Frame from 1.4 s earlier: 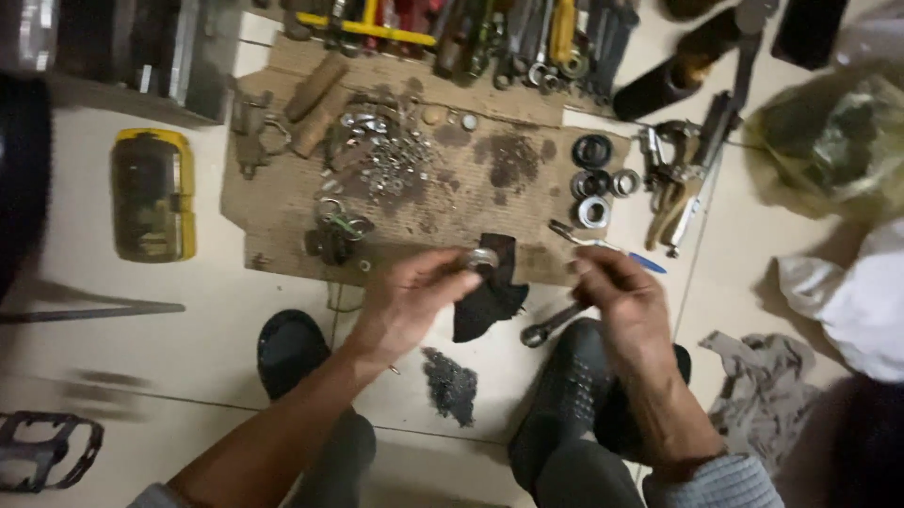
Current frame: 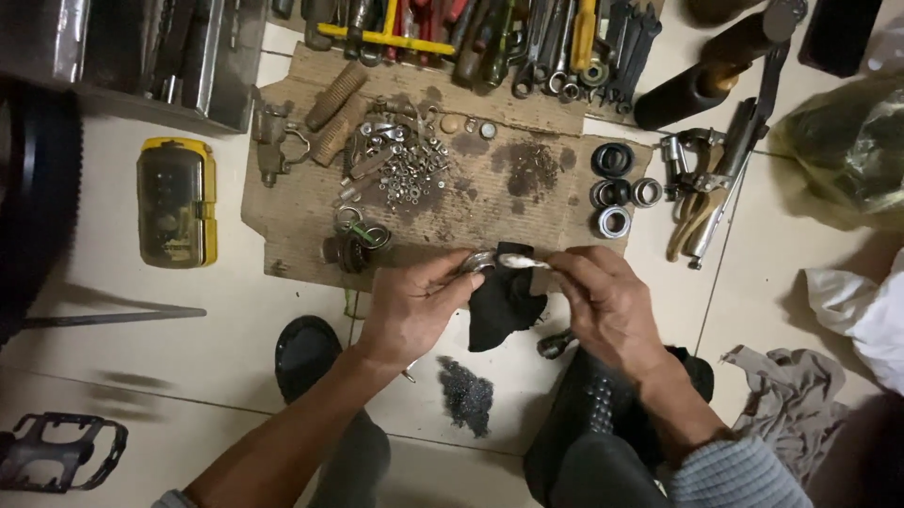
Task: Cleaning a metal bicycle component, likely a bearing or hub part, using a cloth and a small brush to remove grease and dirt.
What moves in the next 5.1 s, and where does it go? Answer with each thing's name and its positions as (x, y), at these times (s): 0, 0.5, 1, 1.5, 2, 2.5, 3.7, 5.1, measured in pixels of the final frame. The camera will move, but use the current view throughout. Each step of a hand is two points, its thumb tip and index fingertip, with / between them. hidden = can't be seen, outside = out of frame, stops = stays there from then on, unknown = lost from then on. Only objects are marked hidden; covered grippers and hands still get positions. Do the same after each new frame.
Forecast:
metal bearing cup ring: (479, 262) (481, 265) (471, 251) (499, 264) (489, 268) (493, 270) (496, 273) (476, 243)
blue and white toothbrush: (554, 268) (555, 277) (528, 294) (544, 276) (562, 281) (551, 278) (558, 284) (530, 292)
left hand: (476, 280)/(476, 259) (475, 273)/(477, 258) (468, 256)/(474, 242) (497, 273)/(497, 254) (488, 278)/(488, 256) (494, 278)/(495, 259) (505, 279)/(502, 258) (476, 257)/(472, 245)
right hand: (549, 269)/(541, 261) (550, 280)/(543, 273) (527, 302)/(518, 292) (509, 277)/(509, 265) (546, 283)/(533, 268) (541, 283)/(534, 283) (551, 291)/(541, 291) (523, 301)/(515, 336)

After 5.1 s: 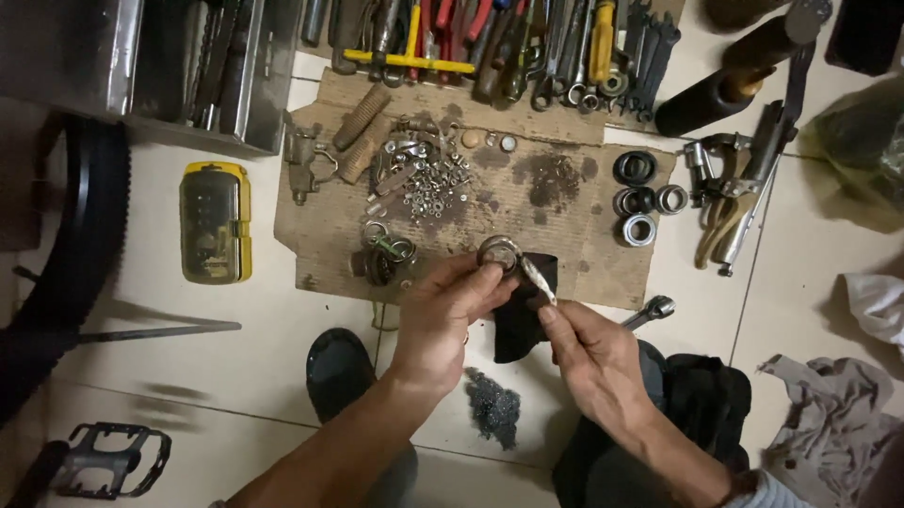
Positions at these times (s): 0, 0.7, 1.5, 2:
metal bearing cup ring: (499, 254) (510, 263) (503, 264) (493, 274)
blue and white toothbrush: (554, 302) (597, 267) (554, 290) (602, 277)
left hand: (499, 268)/(494, 256) (510, 275)/(500, 246) (504, 274)/(498, 259) (488, 285)/(490, 264)
right hand: (547, 310)/(540, 346) (590, 270)/(572, 284) (544, 297)/(527, 310) (558, 302)/(580, 275)

